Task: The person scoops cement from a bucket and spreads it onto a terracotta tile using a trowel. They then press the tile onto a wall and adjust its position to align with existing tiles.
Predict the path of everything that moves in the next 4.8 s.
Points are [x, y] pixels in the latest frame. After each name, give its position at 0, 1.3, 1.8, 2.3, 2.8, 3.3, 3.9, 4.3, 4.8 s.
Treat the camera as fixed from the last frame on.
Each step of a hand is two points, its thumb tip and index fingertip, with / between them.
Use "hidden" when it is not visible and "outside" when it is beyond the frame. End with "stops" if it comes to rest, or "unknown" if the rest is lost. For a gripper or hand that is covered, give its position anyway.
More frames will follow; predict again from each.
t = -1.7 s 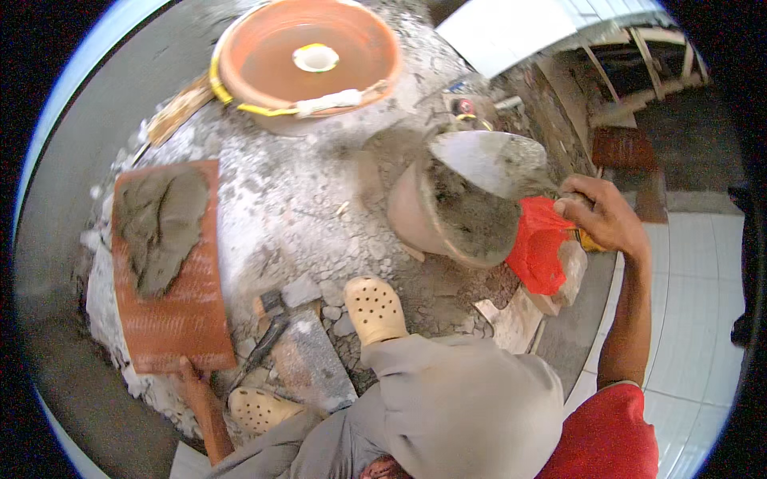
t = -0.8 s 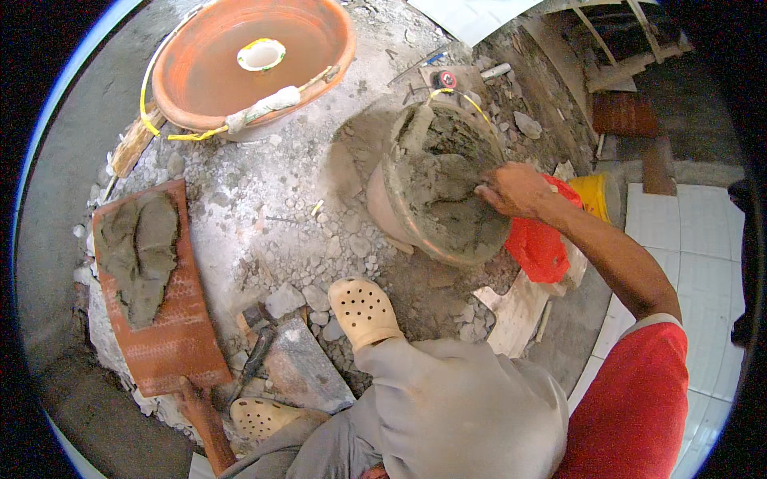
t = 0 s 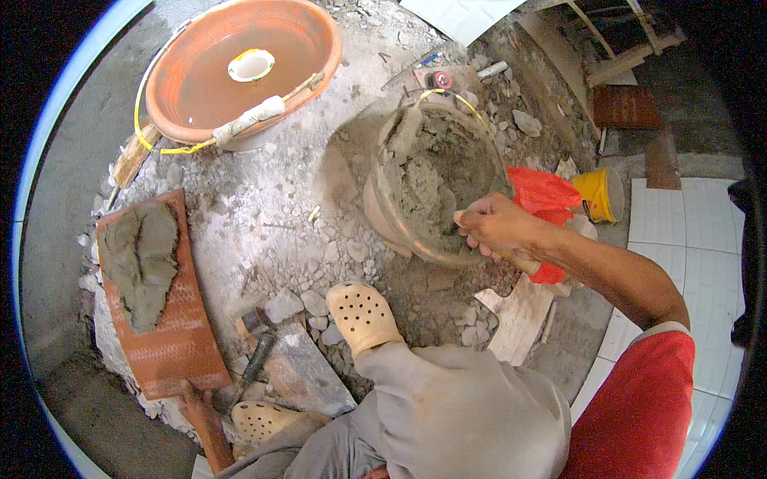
rectangular terracotta tile: [156, 299] [169, 297] [165, 312] [165, 309] [166, 309] [164, 312] [167, 307] [167, 309] [163, 312]
wooden-handled steel trowel: [441, 213] [359, 144] [129, 286] [148, 277] [152, 260] [123, 245] [124, 259] [144, 238] [164, 298]
left hand: [184, 383]/[182, 376] [197, 377]/[193, 372] [198, 374]/[191, 368] stops
right hand: [456, 218]/[468, 236] [446, 202]/[428, 181] [152, 274]/[134, 268] [160, 264]/[160, 244] [163, 246]/[169, 230] [120, 230]/[135, 204] [118, 246]/[136, 233] [143, 218]/[161, 204] [172, 295]/[194, 292]

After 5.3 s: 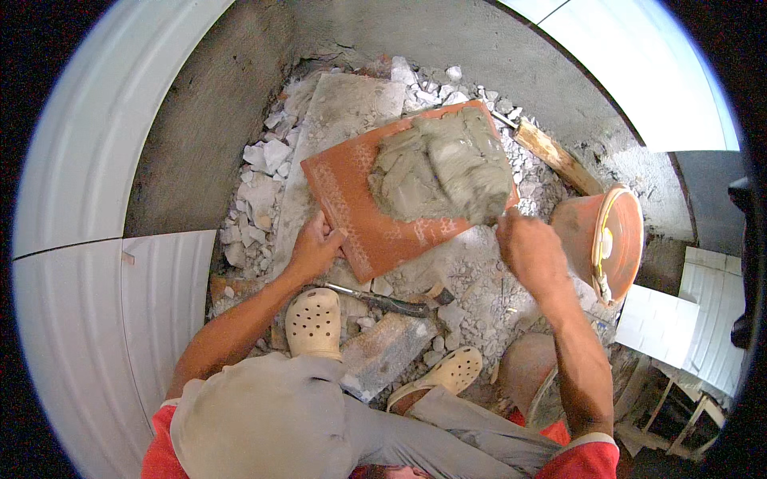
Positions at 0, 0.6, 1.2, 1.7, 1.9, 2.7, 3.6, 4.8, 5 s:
wooden-handled steel trowel: [483, 192] [415, 214] [395, 234] [409, 242] [388, 235] [411, 175] [420, 189] [451, 217] [450, 212]
right hand: [496, 223]/[505, 228] [427, 232]/[432, 251] [423, 261]/[440, 271] [423, 264]/[419, 288] [403, 257]/[410, 273] [444, 178]/[448, 168] [448, 185]/[468, 190] [489, 219]/[501, 216] [488, 218]/[495, 220]

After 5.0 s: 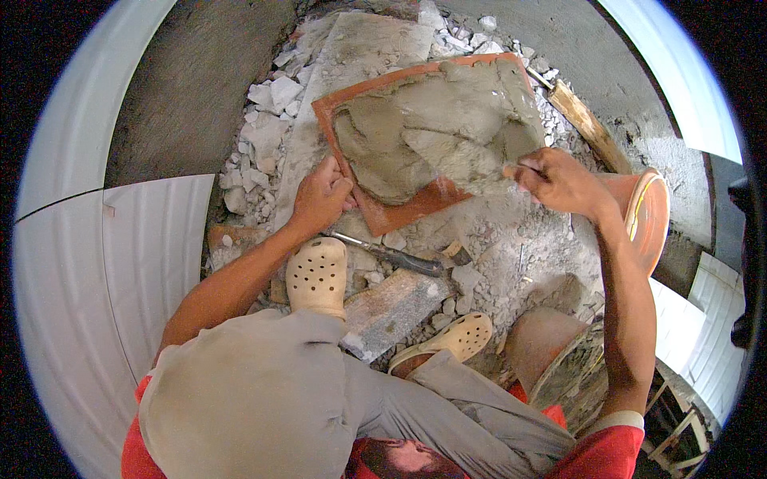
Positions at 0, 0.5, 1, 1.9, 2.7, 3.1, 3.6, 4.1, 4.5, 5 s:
rectangular terracotta tile: [429, 138] [430, 136] [433, 134] [422, 121] [410, 108] [412, 112] [431, 130] stops
wooden-handled steel trowel: [477, 165] [458, 184] [491, 193] [602, 403] [557, 371] [549, 381] [583, 362] [526, 172] [533, 163] [491, 200]
left hand: [347, 179]/[350, 168] [346, 180]/[347, 173] [345, 179]/[347, 174] [320, 169]/[321, 169] [305, 166]/[307, 160] [310, 165]/[310, 160] [333, 174]/[333, 173] [342, 179]/[345, 174] stops
right hand: [519, 177]/[525, 180] [500, 196]/[503, 189] [517, 217]/[529, 216] [603, 429]/[606, 432] [558, 391]/[561, 393] [551, 406]/[548, 407] [576, 405]/[585, 394] [542, 217]/[553, 203] [557, 209]/[555, 208] [522, 221]/[525, 223]

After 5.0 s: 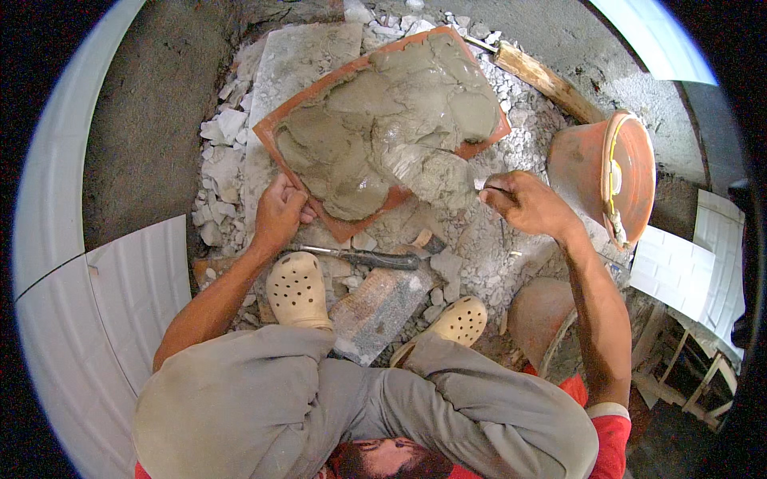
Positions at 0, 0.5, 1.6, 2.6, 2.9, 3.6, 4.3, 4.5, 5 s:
wooden-handled steel trowel: [451, 181] [498, 154] [490, 157] [482, 164] [406, 169] [421, 173] [402, 201] [410, 193] [407, 184]
right hand: [487, 195]/[492, 196] [547, 189]/[550, 182] [516, 192]/[524, 190] [506, 189]/[491, 206] [437, 189]/[432, 214] [465, 192]/[476, 203] [441, 213]/[454, 226] [453, 207]/[462, 198] [462, 194]/[452, 172]

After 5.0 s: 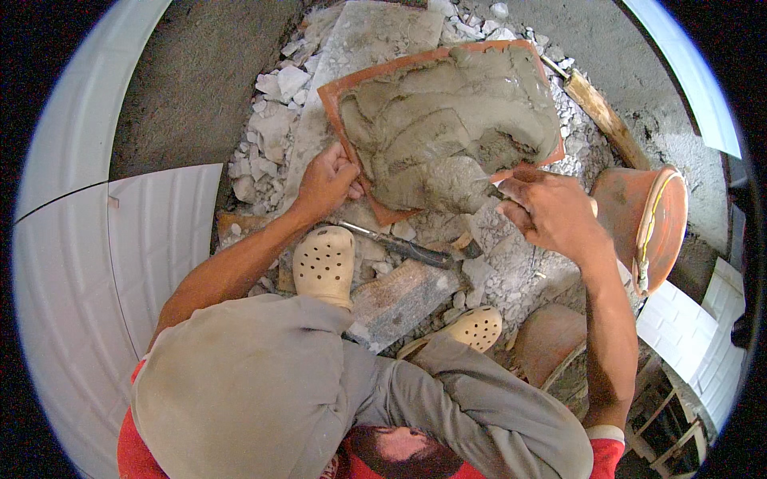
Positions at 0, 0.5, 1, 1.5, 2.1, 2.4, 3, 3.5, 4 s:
wooden-handled steel trowel: [464, 184] [468, 149] [467, 129] [528, 135] [542, 181] [588, 306] [559, 391] [594, 336] [535, 167]
left hand: [354, 165]/[357, 160] [355, 167]/[357, 164] [353, 170]/[357, 163] [350, 167]/[354, 160] [350, 166]/[354, 161] [342, 150]/[350, 159] [335, 136]/[350, 151] [338, 141]/[350, 157] [341, 142]/[352, 161]
right hand: [515, 207]/[509, 184] [500, 165]/[507, 150] [508, 159]/[517, 155] [550, 165]/[558, 170] [573, 211]/[565, 232] [607, 346]/[590, 351] [557, 421]/[562, 422] [611, 383]/[605, 376] [558, 200]/[540, 214]

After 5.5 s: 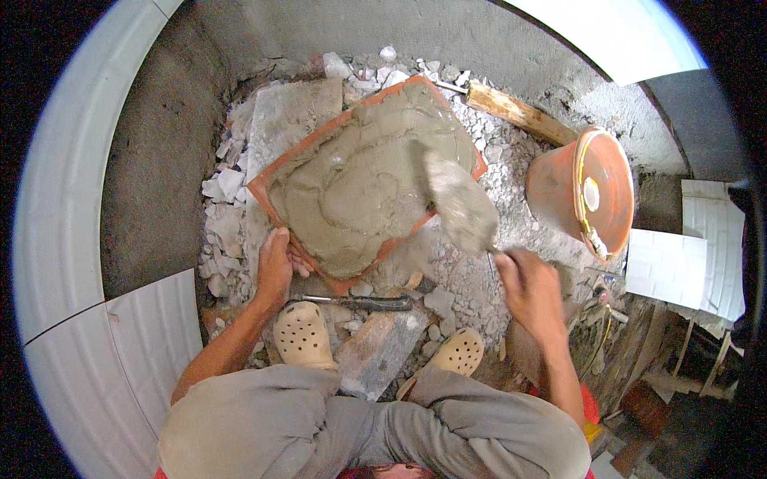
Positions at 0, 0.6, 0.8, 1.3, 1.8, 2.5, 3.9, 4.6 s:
rectangular terracotta tile: [366, 182] [364, 178] [364, 177] [361, 174] [355, 172] [325, 134] [319, 237] [326, 207]
wooden-handled steel trowel: [471, 218] [577, 380] [566, 375] hidden hidden hidden hidden hidden
left hand: [282, 227]/[300, 238] [274, 220]/[288, 229] [267, 220]/[281, 228] [271, 215]/[289, 226] [258, 213]/[275, 221] [189, 161]/[223, 133] [161, 268]/[188, 212] [242, 297]/[237, 255]
right hand: [505, 264]/[511, 264] [575, 419]/[572, 427] [571, 409]/[574, 415] [511, 126]/[510, 123] [460, 118]/[456, 123] [576, 94]/[554, 95] [456, 111]/[438, 114] [405, 45]/[380, 45]

